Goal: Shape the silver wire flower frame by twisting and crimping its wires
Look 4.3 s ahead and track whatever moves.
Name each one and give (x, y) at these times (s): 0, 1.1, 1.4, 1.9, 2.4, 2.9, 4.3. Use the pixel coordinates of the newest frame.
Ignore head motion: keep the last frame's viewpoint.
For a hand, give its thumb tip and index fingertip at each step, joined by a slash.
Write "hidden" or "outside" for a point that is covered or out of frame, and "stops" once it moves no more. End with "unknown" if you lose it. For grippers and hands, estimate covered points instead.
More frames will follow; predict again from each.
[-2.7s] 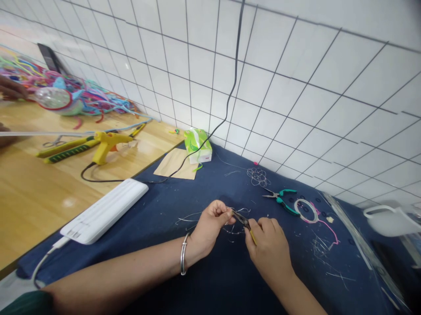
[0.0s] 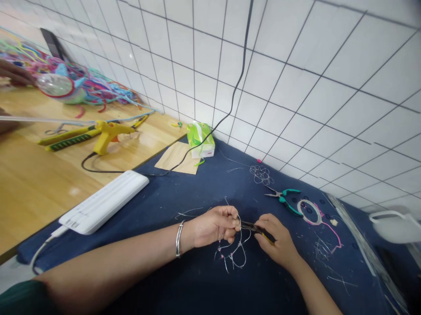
silver wire flower frame: (232, 242) (231, 239) (232, 234) (234, 233) (233, 234) (231, 234) (233, 231)
left hand: (238, 225)/(238, 219) (236, 224)/(235, 216) (236, 219)/(233, 214) stops

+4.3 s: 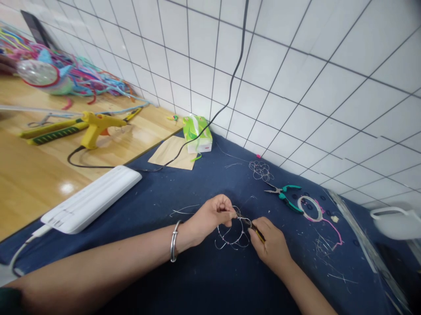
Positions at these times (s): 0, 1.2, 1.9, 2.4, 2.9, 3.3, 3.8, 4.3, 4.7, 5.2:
silver wire flower frame: (231, 229) (227, 232) (227, 233) (230, 232) (230, 231) (231, 234) (226, 247) (227, 247) (229, 244) (233, 234)
left hand: (235, 214)/(233, 210) (234, 218)/(232, 213) (233, 218)/(232, 213) (236, 216)/(235, 213) (238, 216)/(237, 218) (238, 219)/(237, 223) (237, 228)/(237, 232) (237, 229)/(235, 232) (237, 224)/(235, 228) (238, 216)/(236, 221)

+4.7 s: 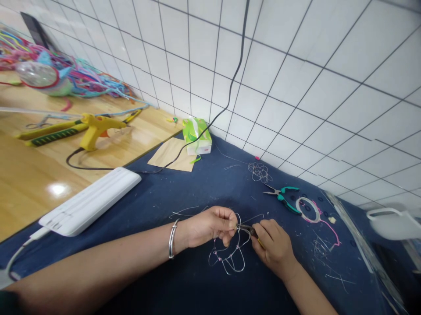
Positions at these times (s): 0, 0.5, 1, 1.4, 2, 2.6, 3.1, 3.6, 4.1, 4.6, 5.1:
silver wire flower frame: (228, 245) (232, 235) (231, 234) (233, 230) (235, 226) stops
yellow-handled pliers: (253, 233) (253, 233) (254, 234) (265, 226) (257, 232) (254, 229) (255, 228) (254, 226) (256, 225) (252, 220) (253, 220)
left hand: (236, 226)/(235, 229) (237, 217)/(235, 222) (236, 216)/(235, 221) (237, 214)/(237, 219) (237, 212)/(236, 217) (236, 212)/(237, 216) (236, 213)/(236, 215) (233, 211)/(235, 215) stops
right hand: (255, 237)/(252, 227) (253, 236)/(251, 227) (254, 236)/(251, 228) (266, 230)/(265, 221) (259, 237)/(259, 230) (256, 234)/(260, 225) (256, 233)/(259, 224) (258, 235)/(260, 223) (266, 235)/(259, 219) (262, 233)/(256, 214) (266, 231)/(257, 215)

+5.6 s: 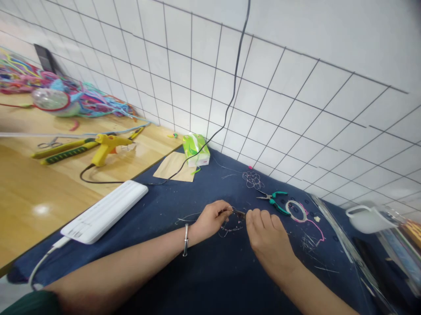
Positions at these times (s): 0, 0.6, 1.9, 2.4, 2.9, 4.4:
silver wire flower frame: (231, 222) (228, 223) (232, 231) (230, 231) (230, 231) (227, 227)
yellow-handled pliers: (245, 217) (243, 214) (252, 224) (251, 228) (250, 229) (245, 227)
left hand: (230, 211)/(232, 215) (227, 211)/(231, 214) (234, 215)/(234, 218) (234, 217)/(233, 220) (234, 219)/(233, 222) (233, 213)/(234, 216)
right hand: (255, 225)/(249, 211) (253, 222)/(248, 212) (254, 228)/(251, 222) (251, 231)/(249, 222) stops

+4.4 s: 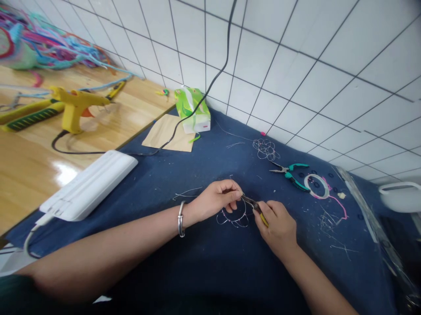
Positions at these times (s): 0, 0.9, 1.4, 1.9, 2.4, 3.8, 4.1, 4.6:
silver wire flower frame: (234, 210) (233, 209) (232, 210) (230, 219) (233, 218) (236, 218) (238, 218) (240, 220)
yellow-handled pliers: (256, 207) (258, 210) (260, 204) (255, 212) (272, 240) (282, 225) stops
left hand: (241, 193)/(242, 197) (240, 190)/(242, 195) (240, 196)/(241, 195) (242, 205)/(241, 202) (243, 203)/(242, 202) (244, 206)/(243, 206) stops
right hand: (259, 213)/(258, 203) (257, 213)/(257, 205) (261, 209)/(263, 198) (255, 196)/(241, 183) (272, 215)/(261, 206) (262, 220)/(257, 222) (259, 223)/(256, 226) (263, 215)/(257, 216)

